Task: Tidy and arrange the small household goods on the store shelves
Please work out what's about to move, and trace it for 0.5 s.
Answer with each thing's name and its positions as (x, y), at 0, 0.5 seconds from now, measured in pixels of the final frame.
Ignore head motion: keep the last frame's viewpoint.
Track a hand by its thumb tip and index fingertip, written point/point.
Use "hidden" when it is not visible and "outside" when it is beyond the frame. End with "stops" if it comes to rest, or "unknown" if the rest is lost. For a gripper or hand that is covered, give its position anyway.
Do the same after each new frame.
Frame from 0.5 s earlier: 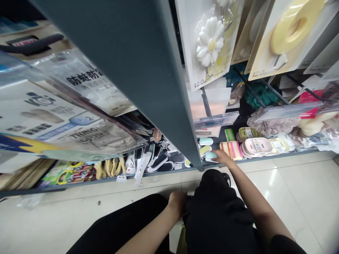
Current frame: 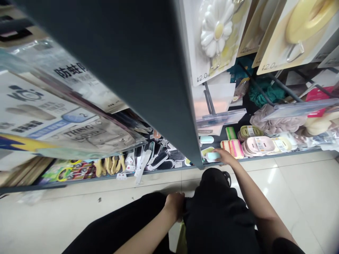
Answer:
left hand: (178, 224)/(185, 201) (179, 212)/(185, 197)

